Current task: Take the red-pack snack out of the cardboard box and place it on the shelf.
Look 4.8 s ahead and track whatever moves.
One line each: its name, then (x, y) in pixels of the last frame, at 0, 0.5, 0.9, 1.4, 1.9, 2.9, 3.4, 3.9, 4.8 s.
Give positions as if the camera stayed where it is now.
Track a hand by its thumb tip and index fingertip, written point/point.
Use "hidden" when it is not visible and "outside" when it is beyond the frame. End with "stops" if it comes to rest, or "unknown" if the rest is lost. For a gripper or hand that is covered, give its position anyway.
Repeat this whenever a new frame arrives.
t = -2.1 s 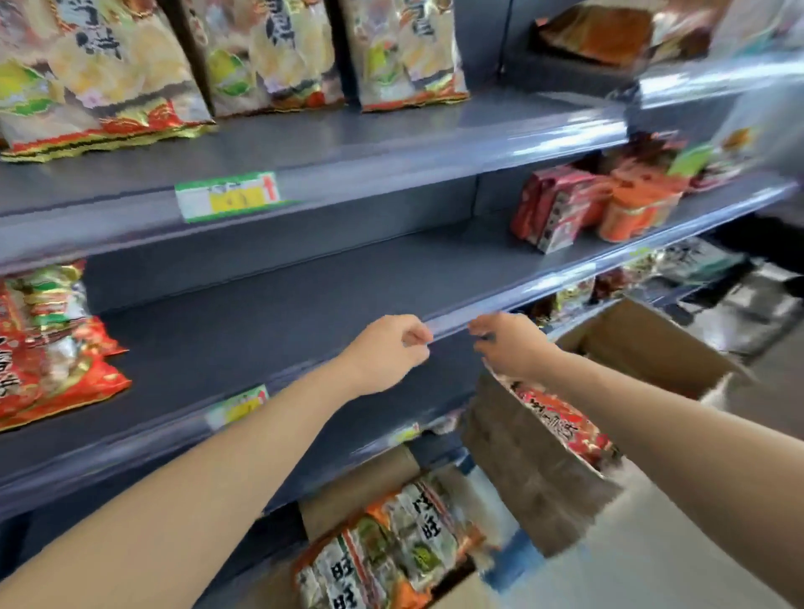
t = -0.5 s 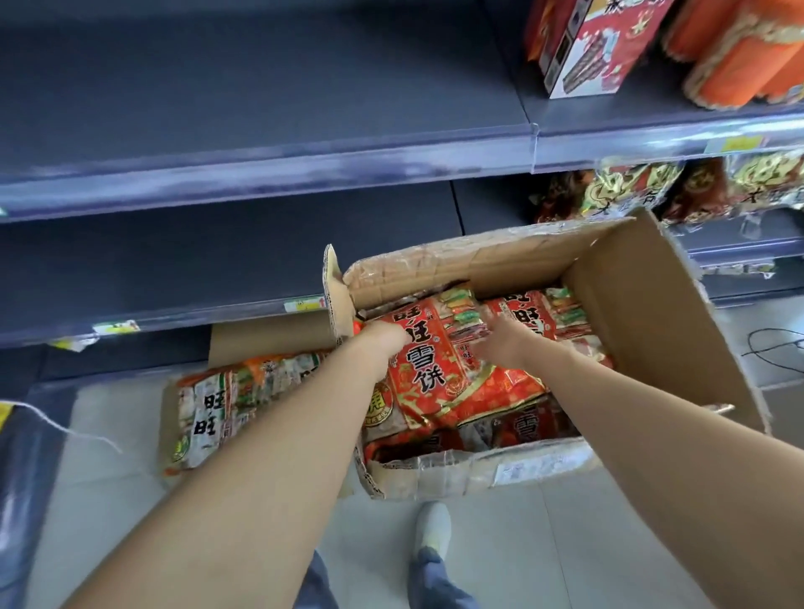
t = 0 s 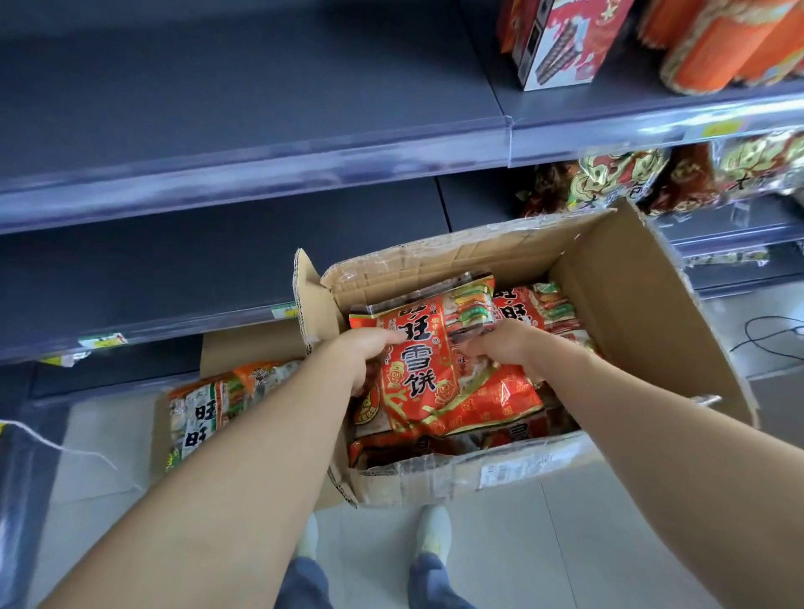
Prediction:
red rice cracker bag: (433, 364) (500, 347) (428, 250) outside outside outside outside outside outside
red rice cracker bag: (538, 314) hidden hidden hidden hidden hidden hidden hidden (521, 348)
left hand: (413, 339)/(396, 359) (488, 345)/(448, 338) (362, 251)/(324, 194) outside outside outside outside (82, 134)/(123, 133) (471, 330)/(475, 333)
right hand: (465, 349)/(476, 348) (563, 334)/(565, 332) (550, 217)/(535, 231) outside/(24, 79) outside outside outside (218, 149)/(252, 128) (580, 334)/(585, 335)

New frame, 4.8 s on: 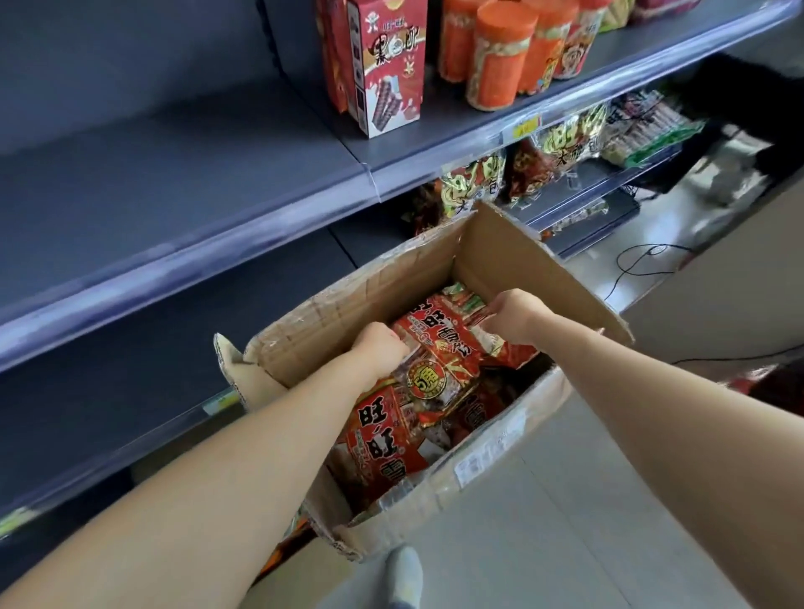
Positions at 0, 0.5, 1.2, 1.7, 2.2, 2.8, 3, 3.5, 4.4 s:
red rice cracker bag: (450, 348) (449, 341) (431, 350) (157, 255) outside outside outside outside outside
left hand: (401, 349)/(405, 351) (422, 343)/(403, 351) (385, 336)/(390, 319) (112, 232)/(73, 235) outside outside outside outside (241, 336)/(258, 324)
right hand: (488, 318)/(493, 317) (469, 318)/(487, 317) (453, 304)/(466, 335) (332, 229)/(343, 222) outside outside outside outside (334, 294)/(332, 290)

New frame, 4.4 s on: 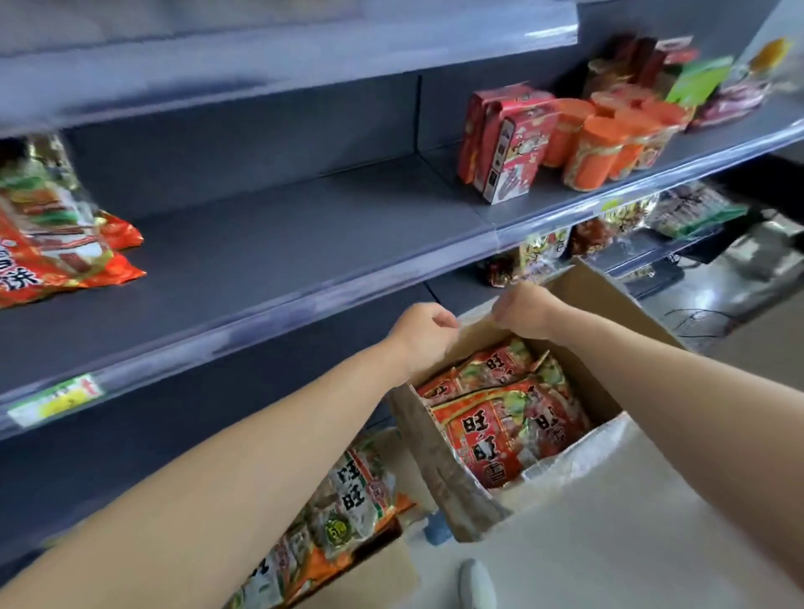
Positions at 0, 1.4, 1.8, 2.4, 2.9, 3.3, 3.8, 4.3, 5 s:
red rice cracker bag: (487, 433) (507, 410) (542, 377) (454, 261) (252, 208) (235, 186) (208, 160) (208, 163) (181, 175)
right hand: (502, 316)/(490, 314) (536, 366)/(529, 365) (579, 322)/(576, 324) (496, 270)/(501, 224) (269, 215)/(299, 186) (244, 182)/(274, 151) (226, 179)/(243, 158) (243, 185)/(258, 162) (471, 279)/(461, 272)

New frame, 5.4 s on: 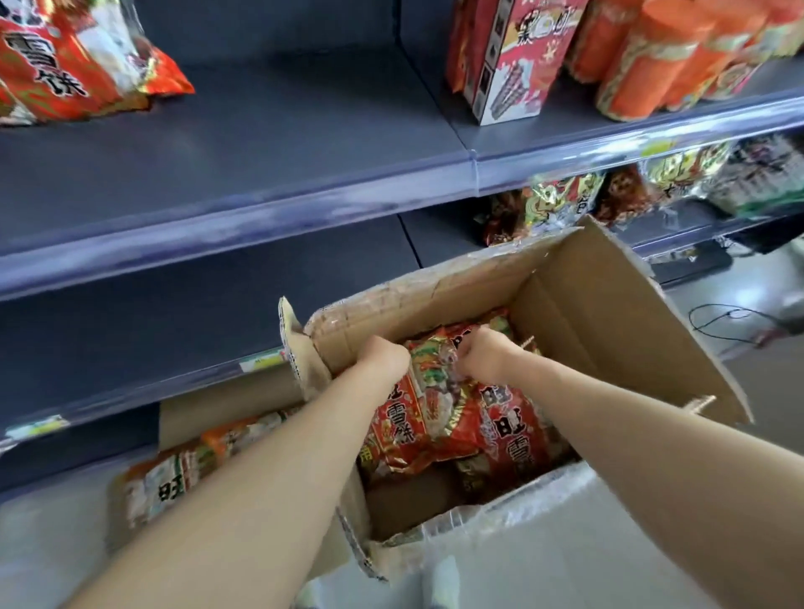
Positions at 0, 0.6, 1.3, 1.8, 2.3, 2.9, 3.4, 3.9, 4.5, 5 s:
red rice cracker bag: (417, 408) (406, 408) (426, 392) (484, 364) (458, 260) (73, 97) (57, 96) (62, 95) (31, 93) (31, 93)
left hand: (400, 359)/(396, 362) (378, 389)/(372, 392) (405, 391)/(405, 391) (446, 360)/(446, 359) (381, 233)/(374, 232) outside outside outside (275, 176)/(304, 163) (459, 380)/(460, 376)
right hand: (457, 364)/(462, 365) (428, 381)/(447, 365) (465, 375)/(475, 375) (551, 365)/(540, 331) (581, 235)/(559, 194) (85, 52)/(116, 20) (80, 49)/(88, 14) (88, 45)/(122, 20) (371, 161)/(360, 173) (535, 375)/(534, 362)

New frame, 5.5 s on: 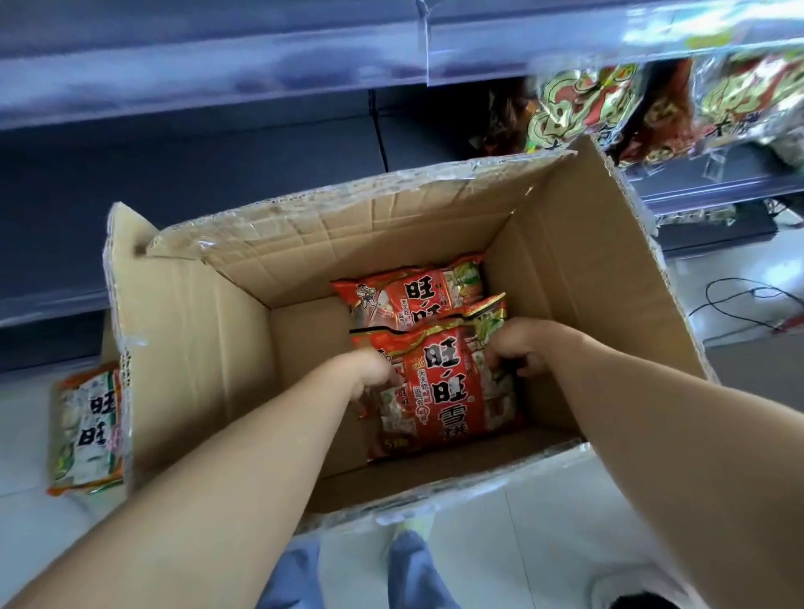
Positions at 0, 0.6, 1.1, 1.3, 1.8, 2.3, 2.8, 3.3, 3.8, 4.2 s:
red rice cracker bag: (440, 380) (427, 344) (379, 227) (291, 63) outside outside outside outside outside outside
left hand: (399, 382)/(388, 378) (392, 378)/(345, 310) (315, 281)/(257, 182) (135, 92)/outside outside outside outside outside outside (395, 296)/(388, 291)
right hand: (490, 364)/(485, 354) (460, 333)/(499, 278) (476, 167)/(507, 117) outside outside outside outside outside (365, 21)/(331, 19) (453, 288)/(460, 295)

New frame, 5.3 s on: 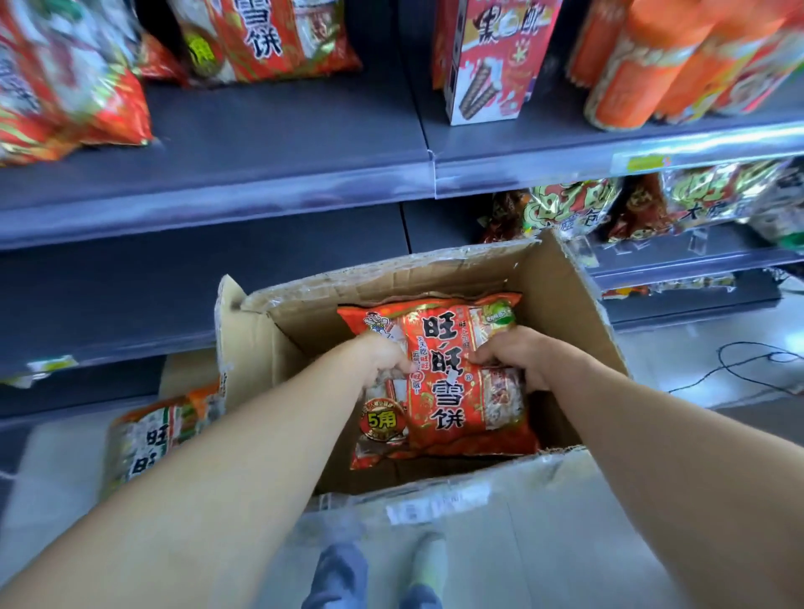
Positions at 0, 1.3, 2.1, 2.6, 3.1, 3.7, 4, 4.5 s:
red rice cracker bag: (440, 377) (245, 17) (245, 33) (239, 16) (232, 6) outside stops
left hand: (420, 372)/(408, 360) (170, 10)/outside outside outside outside outside outside outside
right hand: (463, 365)/(470, 365) outside outside (256, 5)/outside (280, 14)/outside (161, 35)/outside outside outside

